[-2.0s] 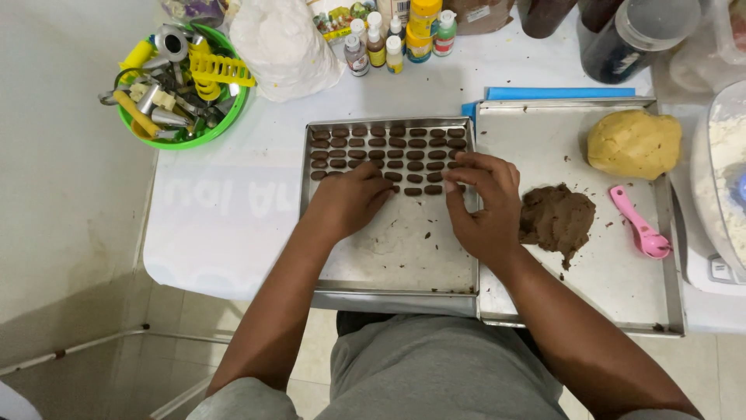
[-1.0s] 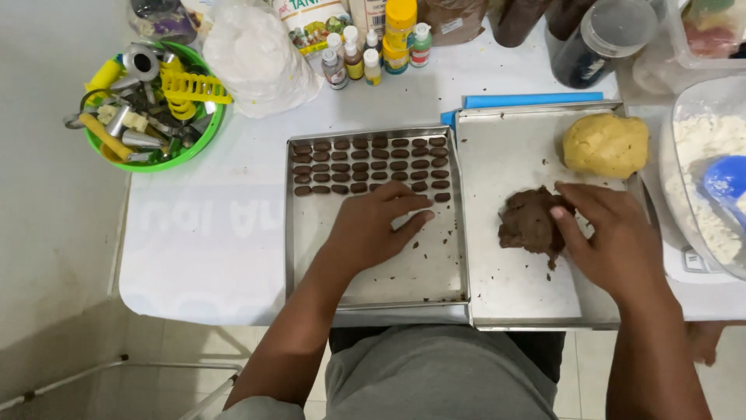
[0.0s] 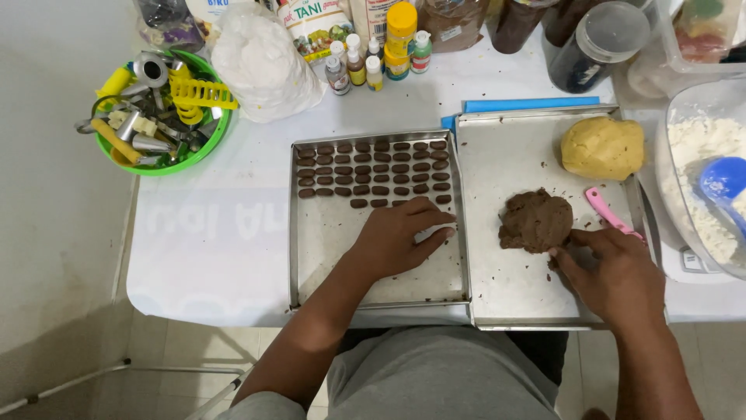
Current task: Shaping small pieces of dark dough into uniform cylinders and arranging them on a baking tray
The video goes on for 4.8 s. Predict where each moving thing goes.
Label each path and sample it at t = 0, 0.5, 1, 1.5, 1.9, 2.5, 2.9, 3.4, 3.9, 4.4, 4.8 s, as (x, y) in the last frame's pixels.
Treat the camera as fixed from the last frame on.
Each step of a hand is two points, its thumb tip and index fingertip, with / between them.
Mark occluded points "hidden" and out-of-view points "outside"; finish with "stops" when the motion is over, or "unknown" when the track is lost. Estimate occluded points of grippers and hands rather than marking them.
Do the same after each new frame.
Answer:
small dark dough cylinder: hidden (560, 252) (562, 250) (559, 223) (548, 223) (550, 240) (493, 215) (449, 213) (412, 211) hidden hidden
left hand: (449, 231)/(455, 219) (449, 237)/(456, 223) (451, 237)/(457, 225) (450, 234)/(456, 222) (451, 234)/(460, 223) (466, 233)/(474, 223) (427, 173)/(463, 164) (390, 156)/(420, 179) (372, 155)/(402, 177) (391, 164)/(391, 153) (408, 152)/(416, 149)
right hand: (559, 254)/(572, 233) (581, 254)/(576, 243) (568, 265)/(568, 248) (547, 235)/(563, 218) (549, 231)/(555, 220) (547, 242)/(555, 237) (497, 218)/(495, 206) (422, 226)/(421, 215) (439, 227)/(430, 220) (465, 209)/(467, 193) (516, 223)/(510, 221)

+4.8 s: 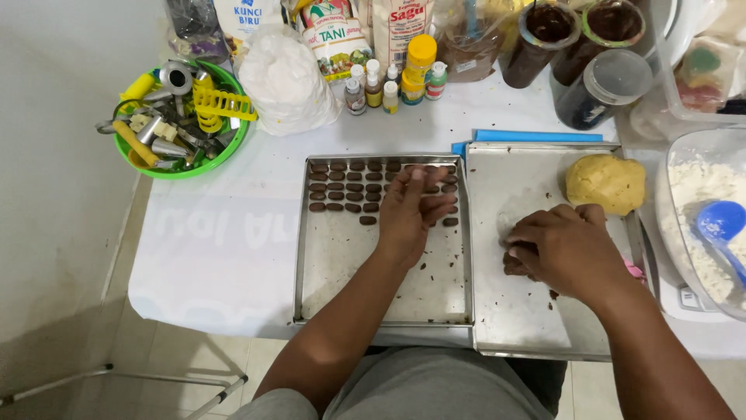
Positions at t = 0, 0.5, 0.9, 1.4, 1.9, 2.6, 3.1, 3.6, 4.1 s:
left hand: (418, 173)/(426, 171) (408, 171)/(438, 187) (418, 173)/(437, 178) (415, 176)/(431, 200) (412, 176)/(432, 202) (435, 183)/(456, 176) (386, 172)/(437, 161) (370, 172)/(434, 152) (377, 179)/(439, 157)
right hand: (518, 248)/(512, 246) (480, 241)/(469, 220) (471, 230)/(463, 203) (543, 239)/(533, 233) (558, 239)/(556, 229) (471, 221)/(465, 213) (409, 246)/(408, 204) (419, 238)/(417, 198) (413, 242)/(410, 200)

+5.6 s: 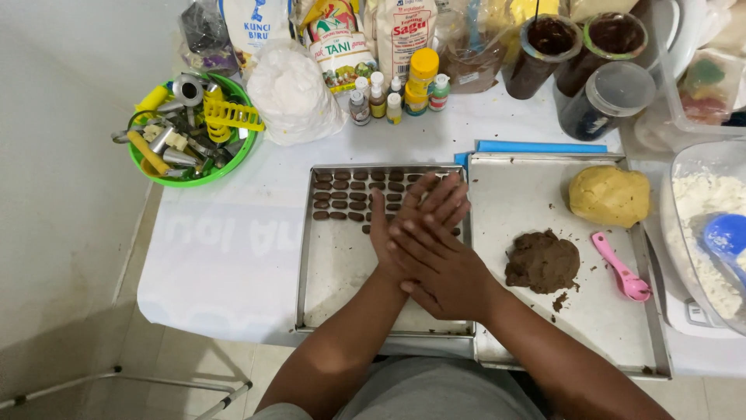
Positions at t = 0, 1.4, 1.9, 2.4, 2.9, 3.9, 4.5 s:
left hand: (375, 188)/(435, 172) (360, 195)/(423, 165) (357, 193)/(420, 164) (392, 193)/(452, 173) (384, 185)/(445, 170) (371, 187)/(423, 166) (372, 190)/(427, 172)
right hand: (396, 284)/(384, 247) (418, 254)/(414, 213) (419, 252)/(412, 211) (426, 244)/(425, 203) (407, 270)/(401, 228) (409, 274)/(398, 239) (410, 268)/(402, 229)

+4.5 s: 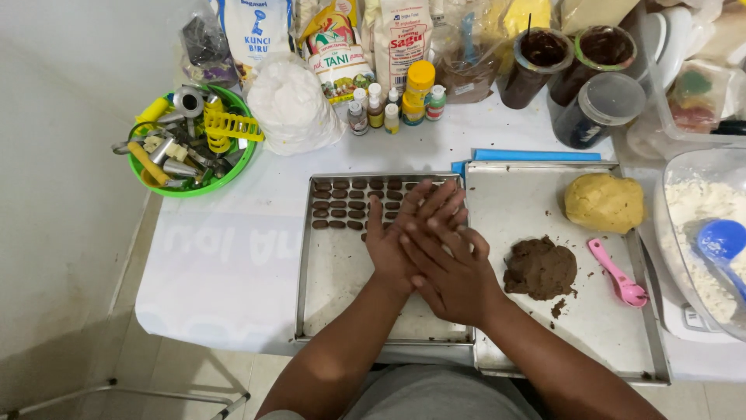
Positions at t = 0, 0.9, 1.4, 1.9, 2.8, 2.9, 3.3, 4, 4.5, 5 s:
left hand: (371, 200)/(426, 181) (359, 203)/(401, 178) (360, 195)/(417, 175) (377, 202)/(442, 184) (350, 200)/(412, 170) (350, 201)/(413, 169) (357, 204)/(412, 175) (365, 198)/(420, 178) (360, 198)/(417, 173) (353, 202)/(412, 174)
right hand: (410, 276)/(401, 238) (412, 271)/(400, 243) (412, 275)/(405, 237) (421, 263)/(423, 217) (407, 294)/(393, 258) (418, 264)/(412, 227) (424, 261)/(423, 221) (407, 280)/(400, 242) (398, 306)/(385, 269) (408, 280)/(411, 233)

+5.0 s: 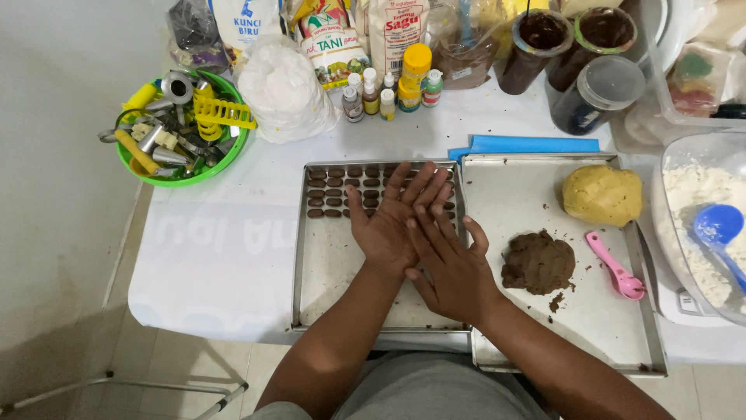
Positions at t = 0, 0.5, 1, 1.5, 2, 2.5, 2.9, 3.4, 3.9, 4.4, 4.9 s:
small dark dough cylinder: hidden hidden hidden (420, 237) (426, 240) (444, 234) (444, 242) (357, 228) (345, 227) stops
left hand: (348, 190)/(407, 161) (356, 190)/(413, 166) (351, 189)/(410, 162) (364, 181)/(429, 159) (396, 175)/(469, 174) (409, 186)/(448, 181) (442, 242)/(445, 230) (357, 236)/(354, 222) (342, 236)/(344, 224) (342, 236)/(345, 225) (344, 229)/(346, 221)
right hand: (404, 269)/(407, 221) (398, 272)/(397, 223) (416, 252)/(411, 209) (418, 251)/(416, 214) (428, 248)/(421, 226) (444, 240)/(445, 222) (440, 245)/(442, 227) (442, 258)/(440, 226) (445, 264)/(437, 251) (448, 260)/(442, 259) (449, 259)/(441, 258)

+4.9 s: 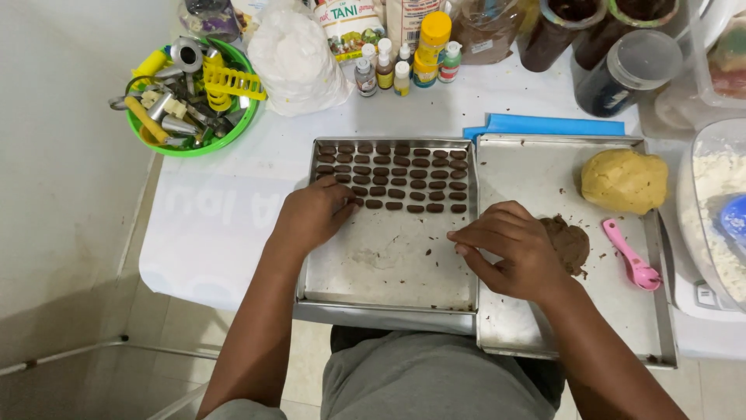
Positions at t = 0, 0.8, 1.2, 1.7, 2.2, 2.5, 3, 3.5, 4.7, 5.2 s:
small pinch of dark dough: hidden hidden hidden hidden (574, 276) (579, 273) (582, 265) (584, 271) hidden (429, 213)
left hand: (351, 208)/(353, 200) (354, 210)/(358, 202) (385, 208)/(388, 202) (471, 271)/(478, 266) (481, 278)/(487, 271) (483, 276)/(487, 272) (485, 276)/(491, 273) (484, 271)/(494, 266) (404, 167)/(445, 169) (399, 169)/(438, 181)
right hand: (458, 242)/(450, 241) (558, 221)/(553, 212) (553, 282)/(580, 227) (582, 282)/(587, 234) (581, 279)/(588, 270) (586, 279)/(586, 267) (583, 266)/(586, 265) (598, 288)/(590, 261) (440, 218)/(425, 208) (444, 218)/(433, 216)

